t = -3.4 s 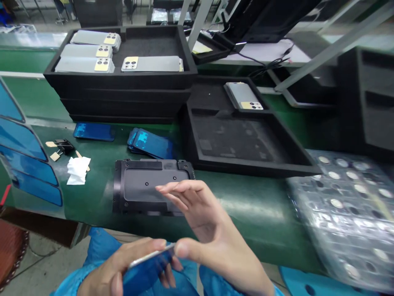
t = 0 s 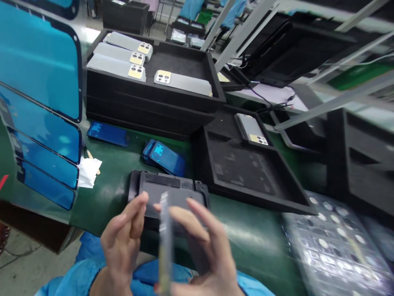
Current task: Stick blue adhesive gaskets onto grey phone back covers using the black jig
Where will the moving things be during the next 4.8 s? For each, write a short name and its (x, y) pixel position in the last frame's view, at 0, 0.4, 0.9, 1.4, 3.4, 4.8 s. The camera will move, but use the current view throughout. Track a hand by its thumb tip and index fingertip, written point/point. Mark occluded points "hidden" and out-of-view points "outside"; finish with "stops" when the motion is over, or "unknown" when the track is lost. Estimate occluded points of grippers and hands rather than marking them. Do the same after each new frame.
phone back cover with blue film: (165, 245) (171, 148) (170, 157) (171, 156) hidden hidden
stack of phone back covers with blue film: (164, 158) (164, 158) (164, 158) (161, 155) (275, 234) (264, 256)
left hand: (120, 237)/(126, 215) (109, 201)/(107, 189) (113, 201)/(113, 190) (113, 200)/(114, 192) outside outside/(391, 270)
right hand: (154, 272)/(188, 199) (175, 164)/(178, 145) (164, 174)/(167, 140) (163, 173)/(167, 140) (254, 248)/(339, 236) (278, 281)/(257, 223)

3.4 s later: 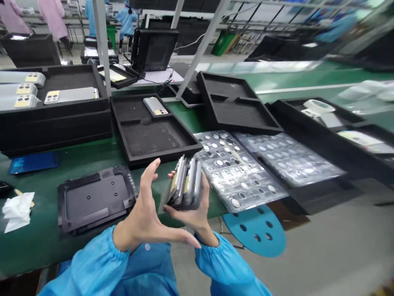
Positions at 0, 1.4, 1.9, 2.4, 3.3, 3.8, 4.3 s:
stack of phone back covers with blue film: (183, 184) (186, 202) (190, 205) (110, 282) outside outside outside
left hand: (203, 252)/(158, 164) (205, 238)/(194, 179) (204, 240)/(177, 169) outside/(79, 238) (52, 294)/(46, 257) (44, 295)/(42, 259) (57, 285)/(45, 254)
right hand: (161, 205)/(196, 168) (171, 220)/(161, 185) unknown

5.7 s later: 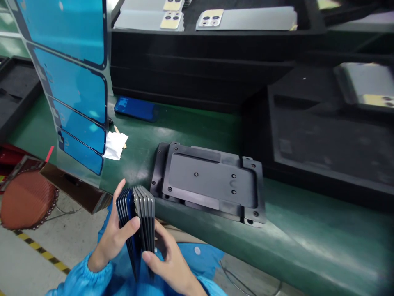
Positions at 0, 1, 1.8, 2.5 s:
left hand: (139, 214)/(122, 181) (143, 214)/(123, 182) (143, 215)/(127, 182) (147, 217)/(129, 183)
right hand: (140, 253)/(148, 245) (136, 255)/(148, 241) (142, 260)/(148, 244) (138, 256)/(140, 238)

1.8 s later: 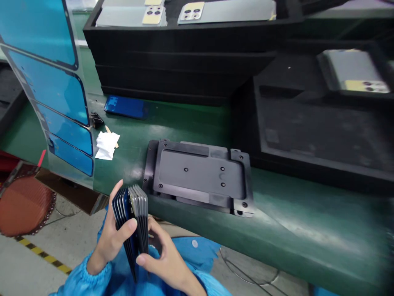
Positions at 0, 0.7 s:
right hand: (135, 259)/(143, 243) (131, 255)/(135, 238)

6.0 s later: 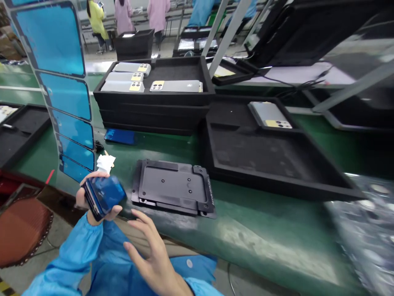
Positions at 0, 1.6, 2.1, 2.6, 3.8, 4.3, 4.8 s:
stack of phone back covers with blue film: (105, 196) hidden (91, 202) (119, 212) (114, 219) (94, 207) (98, 204)
right hand: (128, 241)/(127, 222) (131, 233)/(126, 237) unknown

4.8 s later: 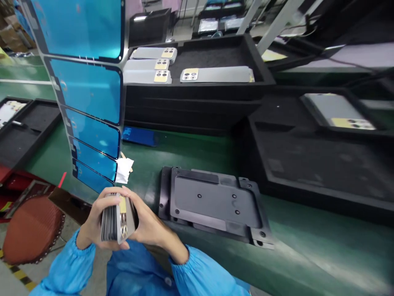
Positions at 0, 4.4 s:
stack of phone back covers with blue film: (117, 218) (216, 54)
blue adhesive gasket: (94, 179) (97, 194)

